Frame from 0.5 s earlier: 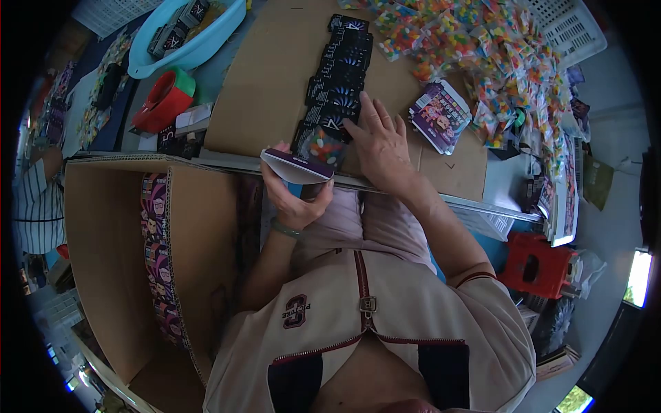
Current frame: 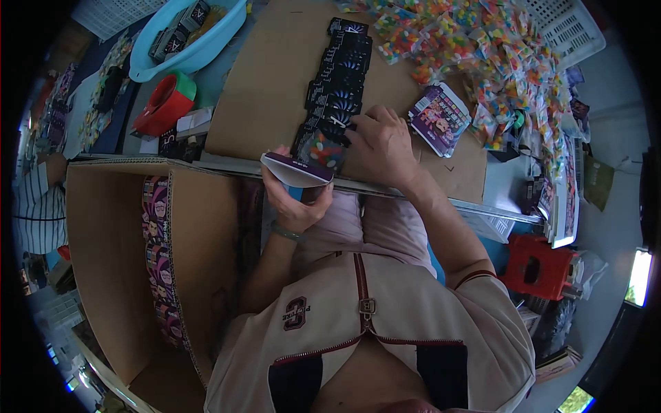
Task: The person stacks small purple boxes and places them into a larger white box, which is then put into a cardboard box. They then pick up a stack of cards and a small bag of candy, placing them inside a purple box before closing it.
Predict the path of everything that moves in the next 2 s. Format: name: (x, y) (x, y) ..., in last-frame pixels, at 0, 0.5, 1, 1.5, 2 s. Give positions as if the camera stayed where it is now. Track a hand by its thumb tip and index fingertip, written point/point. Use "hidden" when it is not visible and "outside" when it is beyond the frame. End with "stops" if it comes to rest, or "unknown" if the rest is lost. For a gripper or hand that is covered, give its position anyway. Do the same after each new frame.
purple printed box: (296, 170) (297, 174) (330, 153) stops
black cards with small candy bag: (319, 149) (314, 149) (342, 138) (334, 138) (328, 143)
left hand: (328, 184)/(268, 154) (328, 183)/(267, 154) (353, 163)/(296, 126) (352, 163)/(285, 132) (354, 162)/(289, 133)
right hand: (354, 138)/(354, 122) (325, 165)/(333, 141) (373, 139)/(351, 125) (368, 148)/(364, 117) (356, 156)/(349, 134)

